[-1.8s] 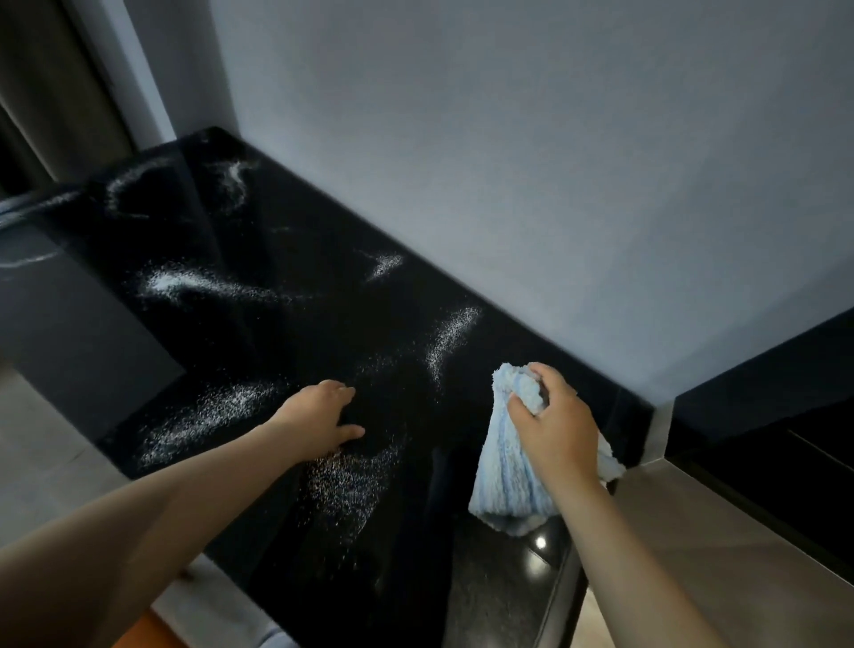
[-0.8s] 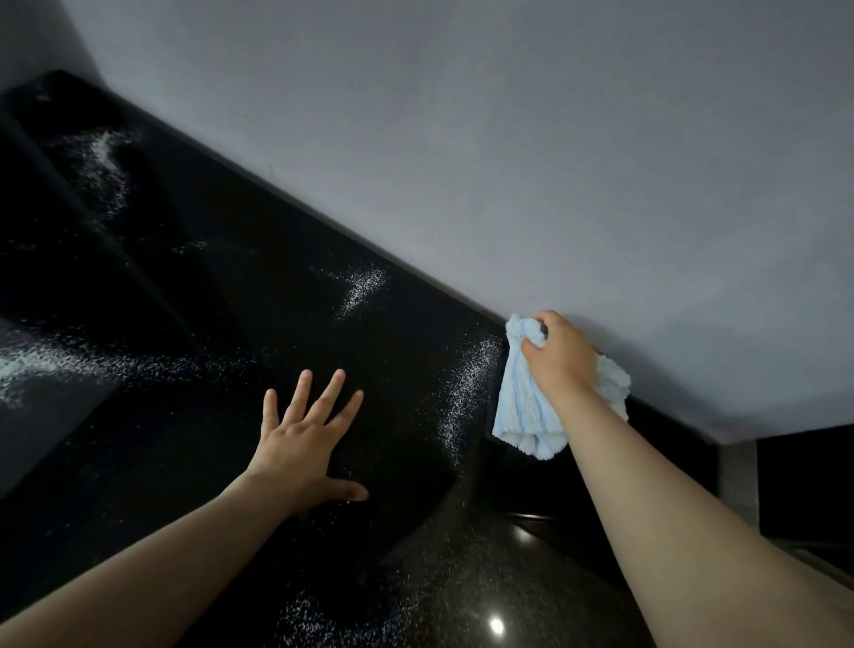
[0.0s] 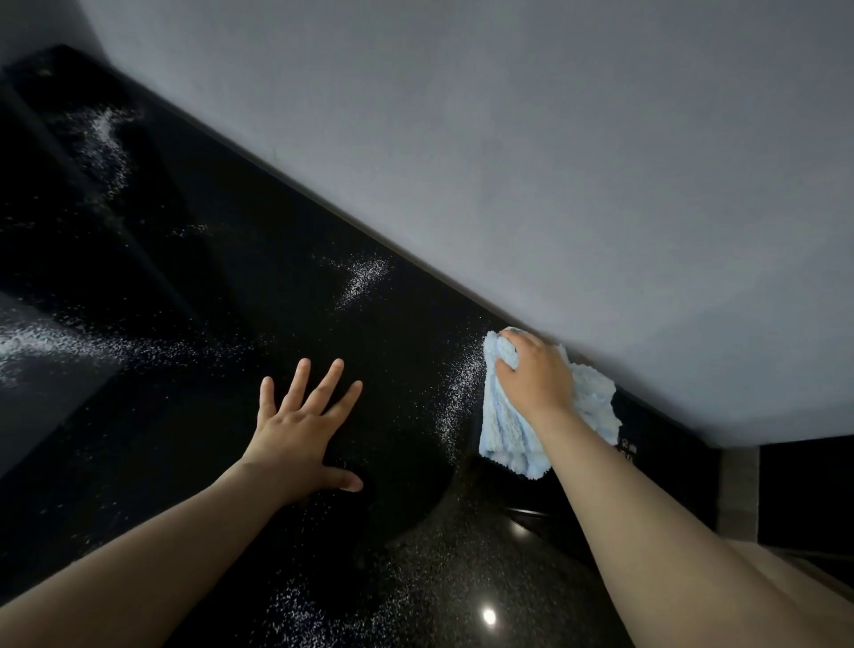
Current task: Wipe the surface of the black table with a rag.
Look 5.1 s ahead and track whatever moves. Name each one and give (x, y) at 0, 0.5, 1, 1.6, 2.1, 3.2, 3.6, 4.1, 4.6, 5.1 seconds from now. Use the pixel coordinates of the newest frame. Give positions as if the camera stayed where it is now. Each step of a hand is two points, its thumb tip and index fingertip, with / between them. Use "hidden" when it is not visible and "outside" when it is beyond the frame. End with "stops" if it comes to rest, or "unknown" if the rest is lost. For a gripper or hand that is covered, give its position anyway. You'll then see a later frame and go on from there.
light blue rag: (534, 404) (516, 446) (491, 503) (477, 569) (472, 599) outside outside outside outside outside
left hand: (364, 484)/(356, 375) (364, 484)/(357, 376) (365, 481)/(356, 382) (296, 619)/(265, 522) outside/(249, 566) outside outside outside outside outside
right hand: (502, 357)/(503, 331) (477, 402)/(482, 370) (446, 456)/(453, 419) (420, 528)/(424, 476) (407, 572)/(407, 515) outside/(360, 635) outside outside outside outside

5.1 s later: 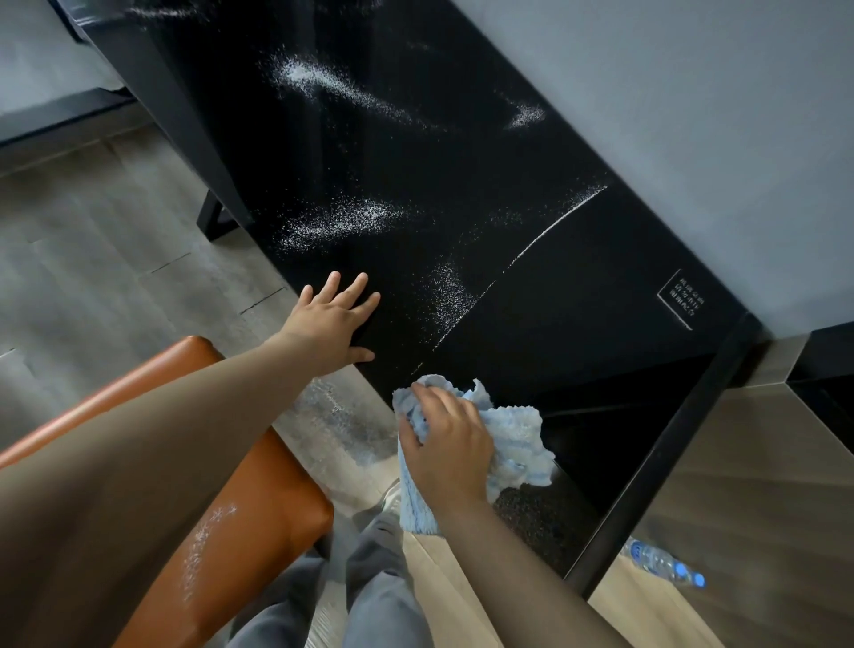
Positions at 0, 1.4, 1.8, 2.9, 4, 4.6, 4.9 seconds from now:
light blue rag: (462, 452) (461, 531) (541, 615) (738, 291) (637, 211) (608, 234) (595, 244)
left hand: (375, 352)/(378, 287) (293, 473)/(273, 414) (325, 623)/(296, 568) (552, 387)/(517, 341) (528, 248)/(502, 223) (491, 271)/(465, 243) (464, 296)/(434, 270)
right hand: (401, 417)/(417, 388) (426, 432)/(437, 389) (486, 522)/(485, 460) (733, 216)/(731, 199) (621, 165)/(618, 163) (573, 193)/(568, 181) (556, 207)/(550, 193)

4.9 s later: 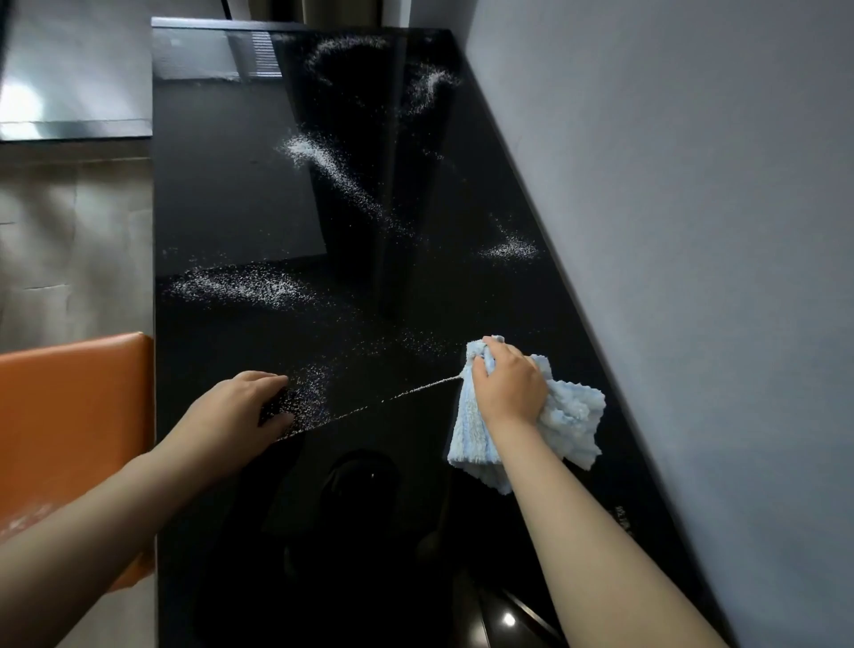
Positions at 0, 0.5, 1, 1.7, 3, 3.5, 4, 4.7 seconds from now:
light blue rag: (514, 414) (468, 425) (417, 439) (402, 439) (296, 463) (220, 483) (138, 506) (402, 463)
left hand: (295, 412)/(290, 369) (209, 421)/(211, 375) (191, 432)/(204, 377) (192, 433)/(205, 376) (158, 423)/(188, 374) (74, 444)/(95, 390) (11, 442)/(33, 387) (198, 429)/(215, 356)
right hand: (480, 354)/(488, 336) (432, 366)/(442, 345) (379, 375)/(391, 351) (352, 428)/(392, 366) (244, 438)/(292, 406) (161, 461)/(212, 424) (86, 496)/(133, 438) (395, 426)/(452, 390)

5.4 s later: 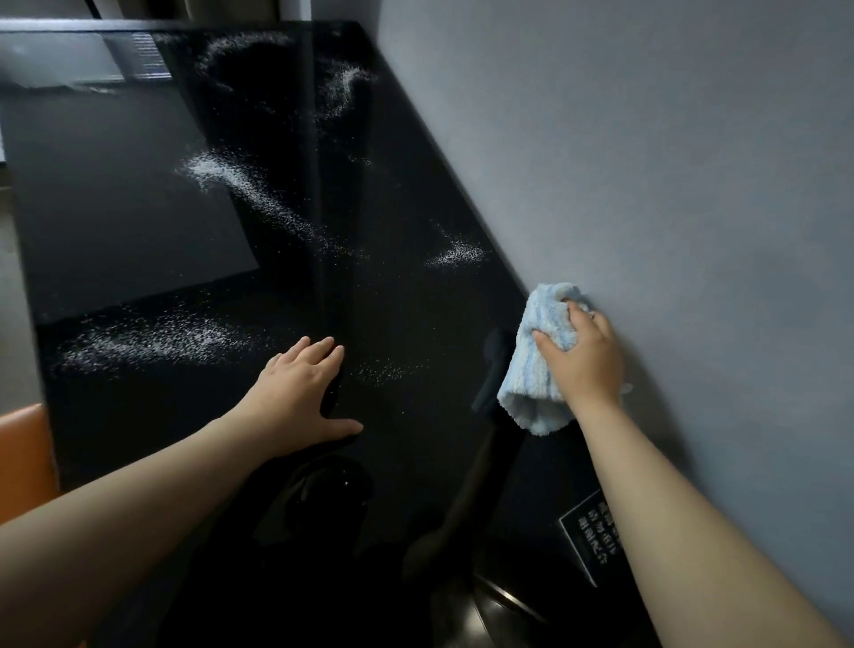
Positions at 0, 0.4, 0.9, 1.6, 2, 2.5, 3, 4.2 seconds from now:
light blue rag: (547, 361) (532, 352) (488, 370) (425, 393) (389, 403) (346, 419) (293, 436) (58, 572)
left hand: (365, 423)/(343, 336) (358, 434)/(333, 334) (356, 439)/(333, 334) (267, 468)/(245, 363) (193, 518)/(160, 395) (190, 520)/(156, 395) (107, 519)/(97, 423) outside
right hand: (536, 333)/(569, 305) (509, 328)/(539, 303) (451, 348)/(477, 322) (381, 374)/(409, 343) (344, 389)/(372, 354) (298, 405)/(328, 367) (241, 427)/(272, 383) outside/(5, 526)

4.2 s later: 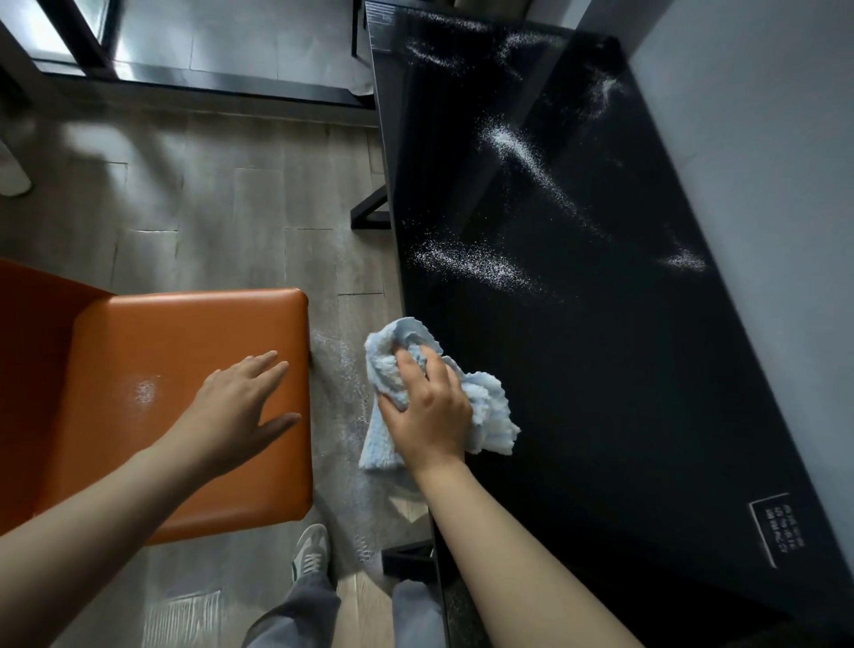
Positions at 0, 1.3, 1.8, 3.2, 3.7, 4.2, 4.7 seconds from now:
light blue rag: (427, 397) (471, 580) (479, 560) outside outside outside outside
left hand: (301, 417)/(289, 356) (301, 564)/(280, 478) (318, 538)/(299, 462) outside outside outside unknown
right hand: (378, 396)/(400, 355) (471, 540)/(511, 485) (465, 512)/(512, 481) outside/(323, 613) outside outside outside

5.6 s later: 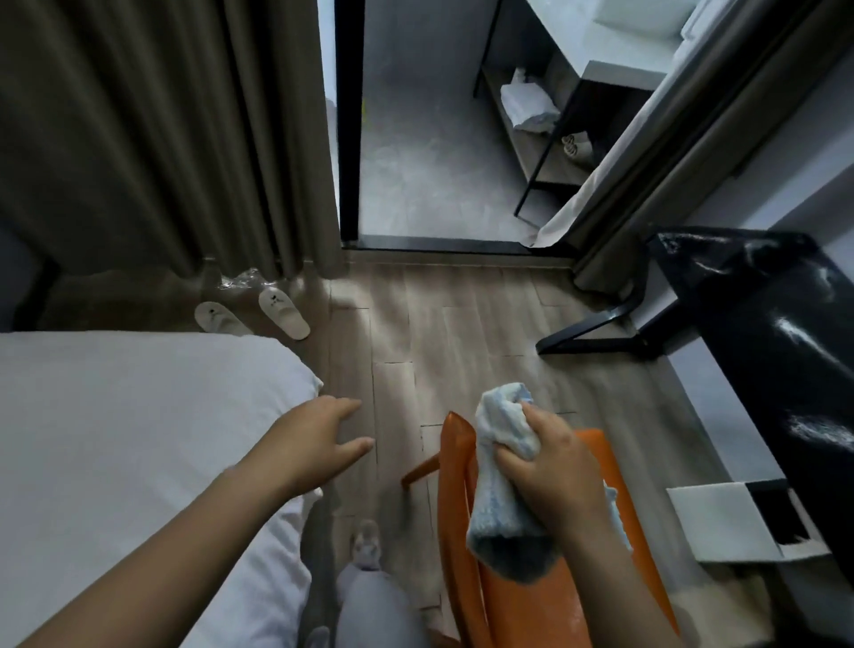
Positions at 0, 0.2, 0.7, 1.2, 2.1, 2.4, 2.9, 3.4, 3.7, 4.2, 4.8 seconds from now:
light blue rag: (520, 484) (507, 407) (498, 295) (532, 241) (726, 243) (774, 253) outside outside outside outside outside
left hand: (377, 435)/(363, 393) (391, 359)/(382, 329) (424, 232)/(421, 218) (487, 176)/(485, 173) (705, 191)/(708, 194) (770, 208)/(787, 214) (846, 271)/outside outside outside outside outside
right hand: (500, 444)/(508, 418) (492, 375)/(504, 352) (490, 267)/(507, 251) (538, 220)/(549, 215) (748, 232)/(762, 236) (799, 245)/(814, 252) outside outside outside outside outside

